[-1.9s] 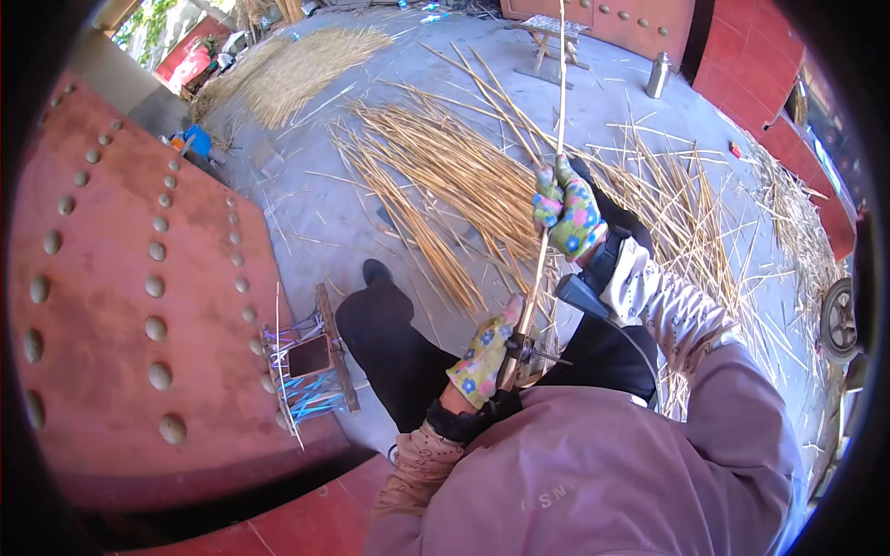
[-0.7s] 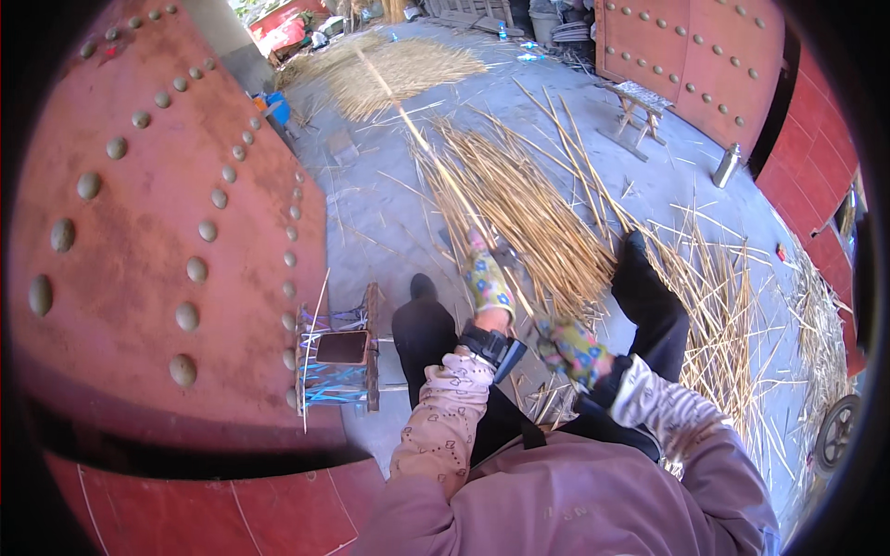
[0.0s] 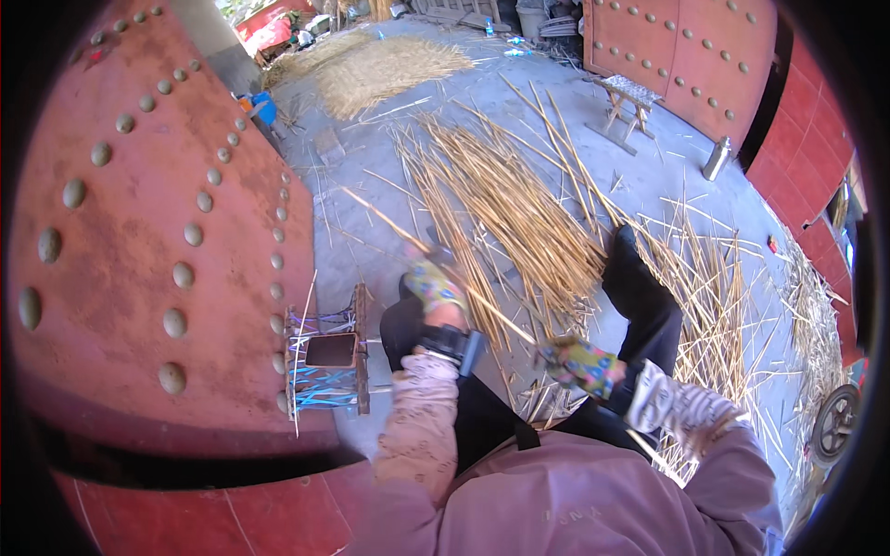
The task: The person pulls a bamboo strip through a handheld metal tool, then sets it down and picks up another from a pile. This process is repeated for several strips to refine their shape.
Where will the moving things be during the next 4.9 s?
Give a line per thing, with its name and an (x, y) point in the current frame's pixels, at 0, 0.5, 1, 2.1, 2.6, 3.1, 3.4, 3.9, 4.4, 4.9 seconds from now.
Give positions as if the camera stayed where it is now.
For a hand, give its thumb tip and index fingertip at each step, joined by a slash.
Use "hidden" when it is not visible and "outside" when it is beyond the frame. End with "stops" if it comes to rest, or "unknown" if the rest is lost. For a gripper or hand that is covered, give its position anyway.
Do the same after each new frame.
wood and metal shaving tool: (444, 264) (393, 248) (414, 252) (418, 251) (483, 281) (554, 366) (537, 368) (556, 359) (541, 330) (433, 220)
thin bamboo strip: hidden hidden hidden hidden (482, 217) (575, 236) (661, 210) (601, 232) (575, 240) (419, 210)
left hand: (398, 246)/(424, 245) (363, 239)/(385, 239) (390, 239)/(415, 247) (398, 235)/(420, 247) (469, 252)/(489, 271) (557, 327)/(569, 335) (541, 347)/(551, 339) (554, 350)/(565, 333) (536, 290)/(541, 325) (393, 207)/(422, 209)
right hand: (569, 353)/(544, 355) (729, 349)/(723, 347) (597, 246)/(582, 248) (529, 301)/(527, 310) (533, 309)/(529, 318) (571, 284)/(558, 288) (663, 203)/(653, 204) (606, 243)/(590, 251) (595, 226)/(570, 228) (579, 359)/(559, 364)

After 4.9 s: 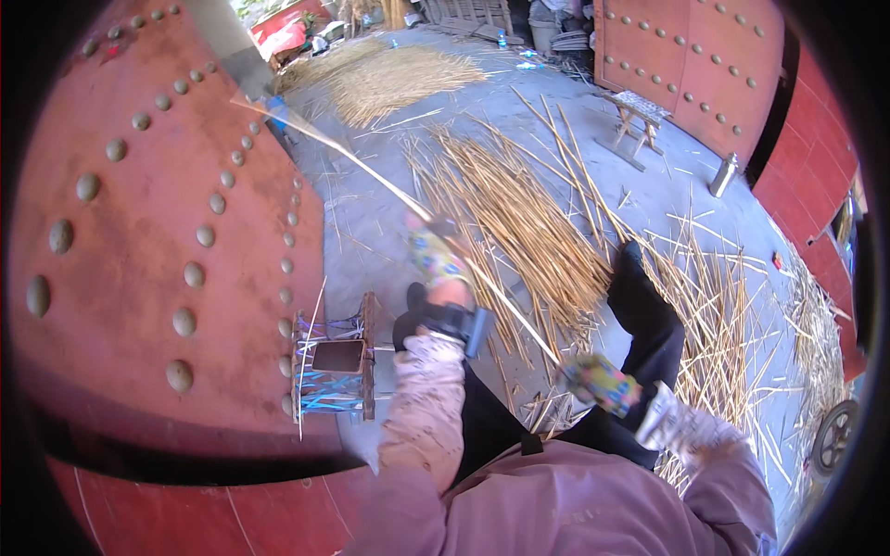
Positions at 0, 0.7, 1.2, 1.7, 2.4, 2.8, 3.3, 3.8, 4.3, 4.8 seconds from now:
wood and metal shaving tool: (445, 234) (383, 242) (431, 257) (439, 268) (483, 306) (522, 348) (545, 377) (538, 392) (542, 392) (528, 301)
thin bamboo strip: (431, 222) (512, 312) (657, 291) hidden hidden hidden hidden hidden hidden hidden
thin bamboo strip: hidden hidden hidden hidden (502, 244) (492, 223) (574, 217) (631, 224) (620, 240) (502, 199)
left hand: (407, 219)/(434, 222) (358, 248)/(383, 243) (405, 242)/(424, 247) (415, 267)/(439, 274) (466, 281)/(486, 297) (514, 313)/(529, 326) (544, 339)/(556, 352) (544, 358)/(550, 361) (550, 354)/(557, 373) (507, 270)/(534, 298)
right hand: (582, 372)/(562, 377) (627, 355)/(610, 364) (669, 291)/(665, 277) (509, 345)/(512, 337) (552, 332)/(545, 315) (559, 387)/(545, 380) (584, 300)/(566, 289) (633, 223)/(622, 216) (626, 235)/(614, 227) (581, 305)/(557, 297)

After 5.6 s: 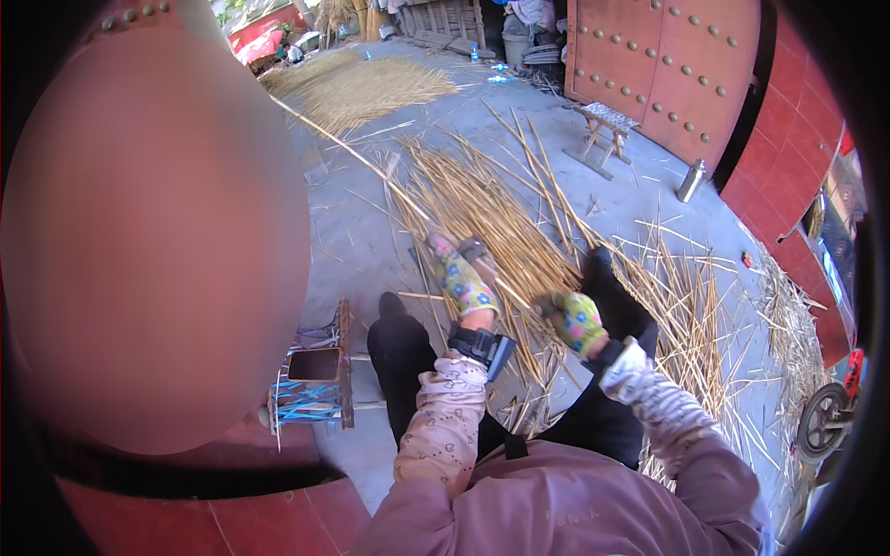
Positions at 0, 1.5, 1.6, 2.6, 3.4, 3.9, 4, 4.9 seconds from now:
wood and metal shaving tool: (471, 252) (341, 259) (349, 257) (429, 265) (525, 384) (526, 384) (519, 364) (472, 250)
thin bamboo strip: hidden hidden hidden hidden (573, 216) (575, 229) (542, 234) (410, 183)
left hand: (437, 240)/(467, 243) (313, 254)/(334, 245) (323, 252)/(344, 245) (411, 248)/(429, 260) (521, 346)/(544, 359) (533, 367)/(530, 351) (520, 349)/(516, 350) (444, 243)/(474, 253)
right hand: (545, 311)/(543, 306) (707, 334)/(703, 332) (705, 329)/(703, 322) (507, 348)/(504, 341) (578, 212)/(562, 219) (580, 219)/(566, 228) (548, 244)/(532, 255) (525, 318)/(512, 312)

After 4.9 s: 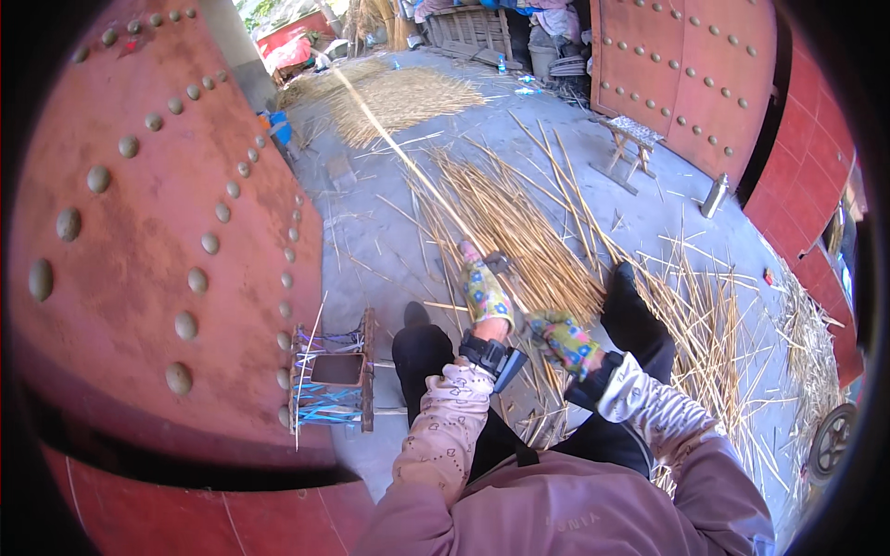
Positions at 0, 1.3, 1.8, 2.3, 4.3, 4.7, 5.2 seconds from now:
wood and metal shaving tool: (496, 264) (391, 273) (443, 278) (455, 280) (539, 381) (518, 301) (402, 235)
thin bamboo strip: (438, 197) (674, 261) hidden hidden hidden hidden hidden
thin bamboo strip: hidden hidden hidden (467, 278) (589, 269) (492, 220) (426, 255)
left hand: (469, 256)/(498, 267) (363, 263)/(384, 265) (425, 262)/(445, 274) (438, 258)/(457, 275) (537, 353)/(548, 375) (504, 273)/(525, 298) (376, 232)/(405, 231)
right hand: (545, 332)/(533, 326) (723, 363)/(727, 346) (522, 375)/(524, 360) (511, 366)/(507, 358) (594, 265)/(584, 262) (571, 294)/(560, 298) (642, 389)/(634, 388)

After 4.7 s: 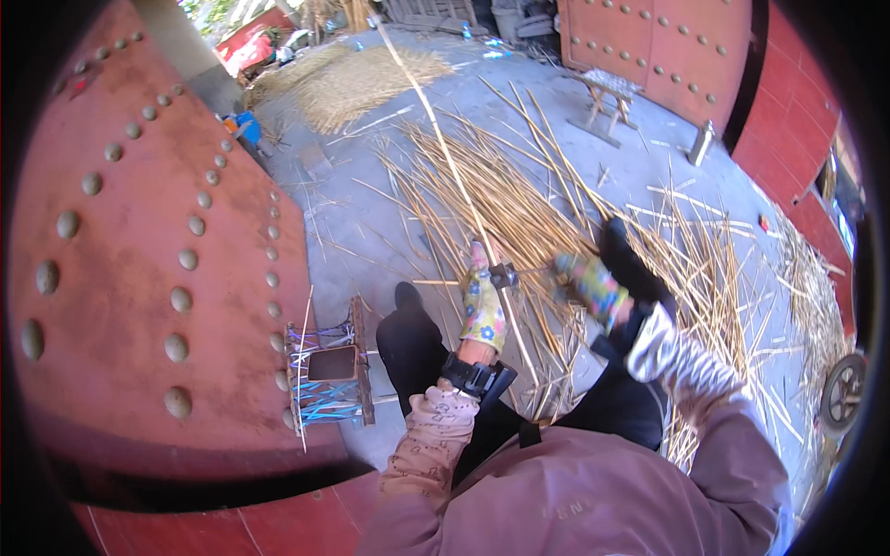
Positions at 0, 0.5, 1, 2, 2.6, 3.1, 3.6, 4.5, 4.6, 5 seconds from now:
wood and metal shaving tool: (502, 275) (373, 220) (415, 251) (366, 259) (400, 270) (393, 270) (442, 289) (507, 373) (508, 380) (514, 381)
thin bamboo strip: (463, 192) (400, 238) (399, 246) (669, 217) hidden hidden hidden hidden hidden hidden
thin bamboo strip: hidden hidden hidden hidden hidden hidden (475, 242) (525, 255) (523, 247) (514, 270)
left hand: (483, 247)/(509, 271) (345, 222)/(375, 215) (385, 256)/(410, 251) (337, 256)/(359, 257) (379, 263)/(401, 267) (373, 259)/(399, 261) (424, 266)/(448, 283) (495, 343)/(519, 355) (493, 347)/(516, 361) (500, 345)/(518, 367)
right hand: (559, 261)/(548, 265) (645, 353)/(637, 352) (557, 319)/(547, 307) (715, 310)/(717, 295) (485, 332)/(478, 313) (507, 311)/(507, 308) (503, 300)/(493, 299) (520, 231)/(512, 234) (518, 223)/(509, 226) (511, 248)/(503, 250)

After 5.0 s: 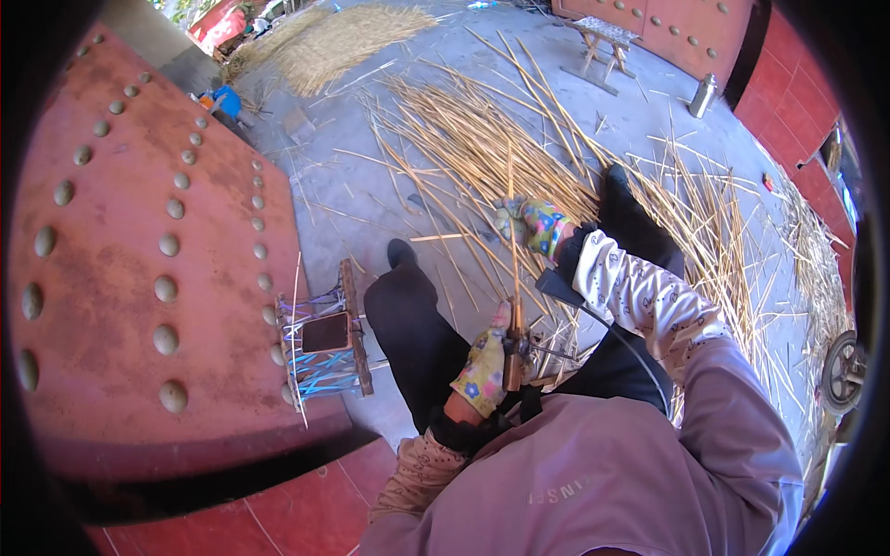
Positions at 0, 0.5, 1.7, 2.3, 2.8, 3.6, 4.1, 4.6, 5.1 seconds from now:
wood and metal shaving tool: (516, 346) (507, 330) (528, 241) (472, 184) (411, 202) (402, 213) (413, 215) (434, 221) (531, 309)
thin bamboo strip: (512, 222) (508, 229) (523, 238) (489, 202) (470, 227) hidden hidden hidden hidden
thin bamboo strip: hidden hidden hidden hidden hidden hidden (431, 169) (428, 174) (509, 114)
left hand: (500, 307)/(520, 330) (494, 300)/(517, 323) (504, 222)/(531, 236) (444, 186)/(472, 182) (380, 197)/(411, 192) (372, 204)/(393, 203) (387, 203)/(411, 210) (414, 200)/(440, 218) (518, 271)/(531, 286)
right hand: (507, 198)/(499, 201) (506, 213)/(498, 209) (584, 281)/(556, 277) (674, 326)/(668, 323) (640, 302)/(631, 303) (695, 226)/(693, 211) (515, 287)/(516, 273) (504, 266)/(499, 268) (530, 225)/(513, 231)

